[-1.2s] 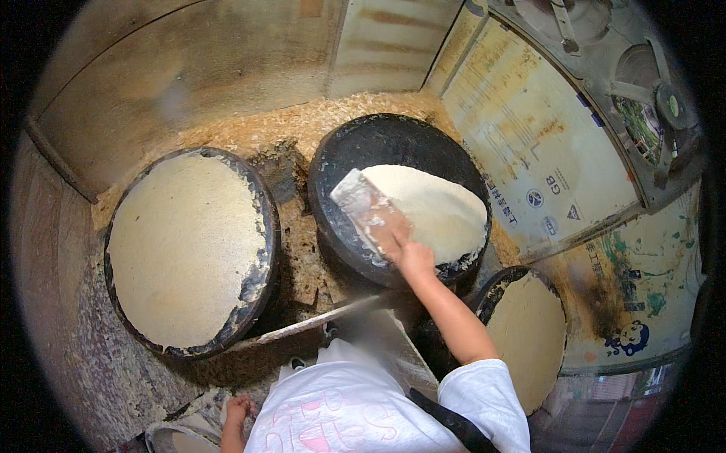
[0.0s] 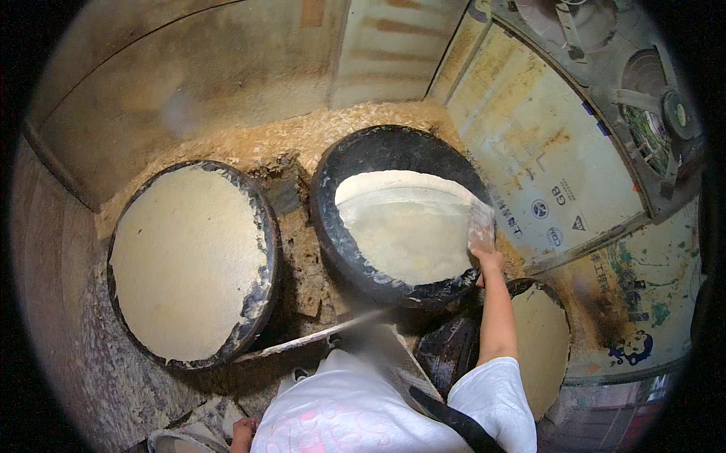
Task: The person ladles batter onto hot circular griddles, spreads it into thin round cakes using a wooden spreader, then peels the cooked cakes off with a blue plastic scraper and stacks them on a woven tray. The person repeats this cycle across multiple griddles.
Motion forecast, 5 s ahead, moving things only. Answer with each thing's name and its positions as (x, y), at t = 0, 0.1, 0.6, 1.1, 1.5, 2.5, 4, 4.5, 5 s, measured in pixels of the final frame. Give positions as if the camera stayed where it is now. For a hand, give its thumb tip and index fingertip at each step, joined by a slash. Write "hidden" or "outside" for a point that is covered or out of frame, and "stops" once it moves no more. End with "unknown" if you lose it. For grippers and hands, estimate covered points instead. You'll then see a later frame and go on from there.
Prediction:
wooden batter spreader: (481, 230) (484, 224) (367, 211) (468, 198) (366, 206) (386, 185) (413, 164) (434, 164) (394, 155)
left hand: (252, 424)/(256, 420) (252, 425)/(257, 422) (254, 412)/(257, 409) (258, 423)/(260, 421) (256, 411)/(258, 408) (258, 416)/(263, 412) (261, 414)/(265, 412) stops
right hand: (471, 248)/(482, 249) (475, 240)/(478, 251) (390, 249)/(399, 234) (465, 222)/(463, 232) (385, 241)/(396, 230) (401, 224)/(409, 208) (421, 188)/(423, 200) (433, 190)/(440, 191) (407, 177)/(414, 188)

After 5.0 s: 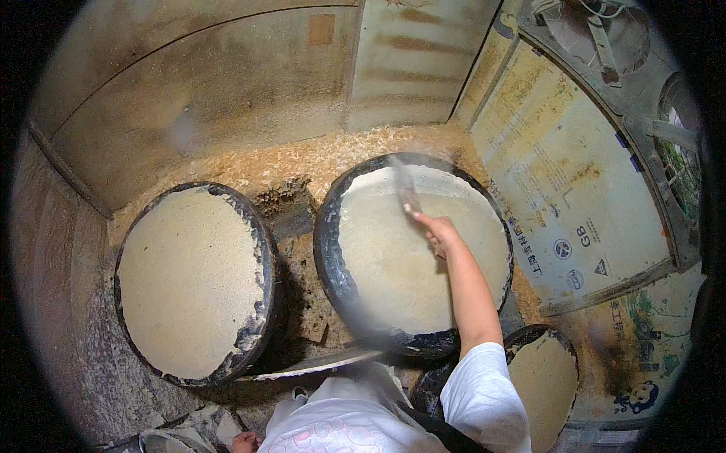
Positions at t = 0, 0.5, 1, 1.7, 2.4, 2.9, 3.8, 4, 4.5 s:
wooden batter spreader: (406, 190) (427, 186) (490, 219) (391, 169) outside (230, 441) outside outside outside
left hand: (253, 434)/(256, 434) (257, 440)/(259, 441) (256, 427)/(259, 427) (262, 444)/(267, 445) outside outside outside outside outside
right hand: (418, 217)/(426, 227) (431, 210)/(446, 211) (493, 244)/(505, 247) (413, 197)/(427, 189) (221, 434)/(196, 427) (258, 424)/(241, 414) outside outside outside

